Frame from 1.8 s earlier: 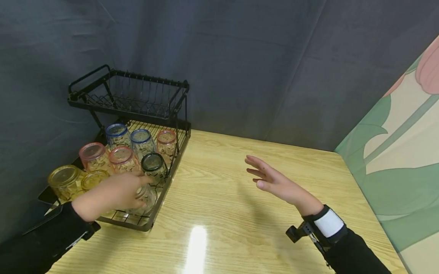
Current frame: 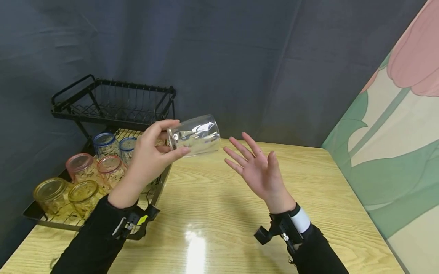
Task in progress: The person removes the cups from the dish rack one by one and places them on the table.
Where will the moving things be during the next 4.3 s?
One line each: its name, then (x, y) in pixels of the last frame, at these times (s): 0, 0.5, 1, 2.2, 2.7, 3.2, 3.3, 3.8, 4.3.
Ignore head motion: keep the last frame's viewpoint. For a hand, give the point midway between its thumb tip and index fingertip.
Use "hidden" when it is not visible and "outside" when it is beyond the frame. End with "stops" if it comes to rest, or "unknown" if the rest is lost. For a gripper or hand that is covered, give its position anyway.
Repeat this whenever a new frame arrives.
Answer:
clear glass cup: (194, 136) (225, 135) (240, 141) (263, 142) (284, 144) (302, 151) (306, 153) (318, 162) (323, 169)
left hand: (189, 136) (214, 135) (232, 146) (237, 156) (215, 157) (196, 156) (191, 156) (170, 157) (163, 160)
right hand: (260, 141) (251, 137) (253, 134) (270, 140) (288, 140) (309, 149) (313, 151) (327, 157) (331, 165)

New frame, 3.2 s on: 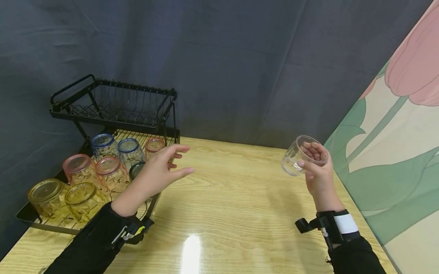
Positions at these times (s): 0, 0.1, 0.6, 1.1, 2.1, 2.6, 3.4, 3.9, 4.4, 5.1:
clear glass cup: (304, 156) (307, 158) (317, 167) (322, 174) (332, 190) (324, 186) (320, 180) stops
dark gray glass cup: (138, 172) (138, 172) (138, 172) (138, 172) (146, 177) (147, 177) (148, 177) (148, 177) (151, 172) (160, 165)
left hand: (197, 159) (192, 159) (171, 159) (162, 163) (161, 175) (159, 176) (158, 178) (157, 178) (155, 172) (162, 164)
right hand: (309, 154) (314, 155) (326, 163) (330, 170) (340, 184) (330, 181) (328, 178) (339, 173) unknown

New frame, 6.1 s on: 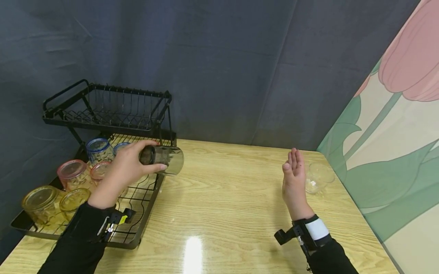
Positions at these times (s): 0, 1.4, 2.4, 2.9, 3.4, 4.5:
dark gray glass cup: (163, 159) (218, 126) (245, 142) (245, 145) (248, 151) (261, 165)
left hand: (167, 154) (214, 127) (239, 142) (241, 149) (243, 156) (222, 159)
right hand: (297, 153) (267, 147) (257, 140) (256, 139) (254, 144) (262, 165)

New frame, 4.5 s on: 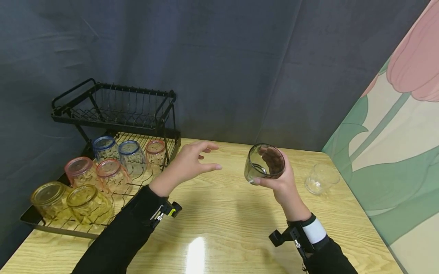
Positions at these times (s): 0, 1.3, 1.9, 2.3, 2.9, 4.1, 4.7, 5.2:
dark gray glass cup: (264, 164) (324, 188) (334, 195) (337, 202) (335, 206) stops
left hand: (225, 158) (169, 148) (167, 148) (167, 150) (168, 152) (167, 150) (160, 146) (158, 149)
right hand: (265, 164) (332, 185) (343, 193) (344, 199) (344, 204) (350, 206) (354, 206) (365, 199)

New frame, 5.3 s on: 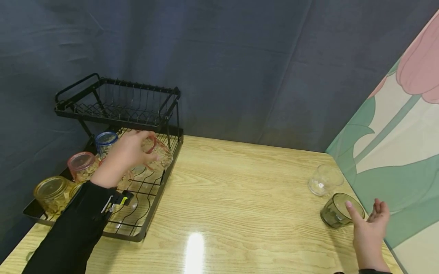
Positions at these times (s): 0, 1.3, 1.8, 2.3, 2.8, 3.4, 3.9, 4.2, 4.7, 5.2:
pink glass cup: (158, 153) (202, 150) (224, 154) (242, 156) (255, 161) (274, 170) (321, 194) (344, 214) (374, 232) (376, 245)
blue glass cup: (135, 148) (135, 148) (135, 148) (135, 148) (135, 148) (135, 148) (135, 148) (135, 148) (142, 154) (140, 154)
left hand: (163, 147) (198, 143) (218, 146) (230, 153) (241, 163) (239, 166) (195, 156) (168, 148) (151, 144) (146, 142)
right hand: (374, 202) (302, 165) (279, 163) (261, 157) (264, 157) (278, 172) (324, 196) (349, 217) (375, 231) (381, 235)

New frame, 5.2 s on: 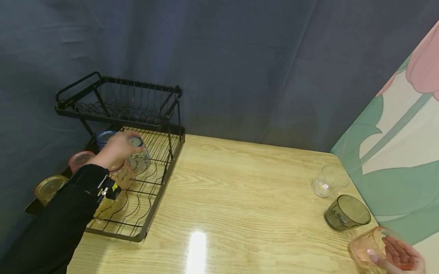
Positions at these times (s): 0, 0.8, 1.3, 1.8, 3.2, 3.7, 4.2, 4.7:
pink glass cup: (383, 252) (365, 245) (363, 245) stops
blue glass cup: (138, 155) (138, 155) (138, 156) (138, 155) (165, 154) (183, 153) (201, 147) (230, 145)
left hand: (147, 142) (148, 143) (148, 144) (146, 144) (158, 144) (176, 144) (194, 142) (224, 141)
right hand: (387, 238) (369, 239) (377, 240) (388, 240) (384, 191) (337, 173) (303, 161) (273, 151)

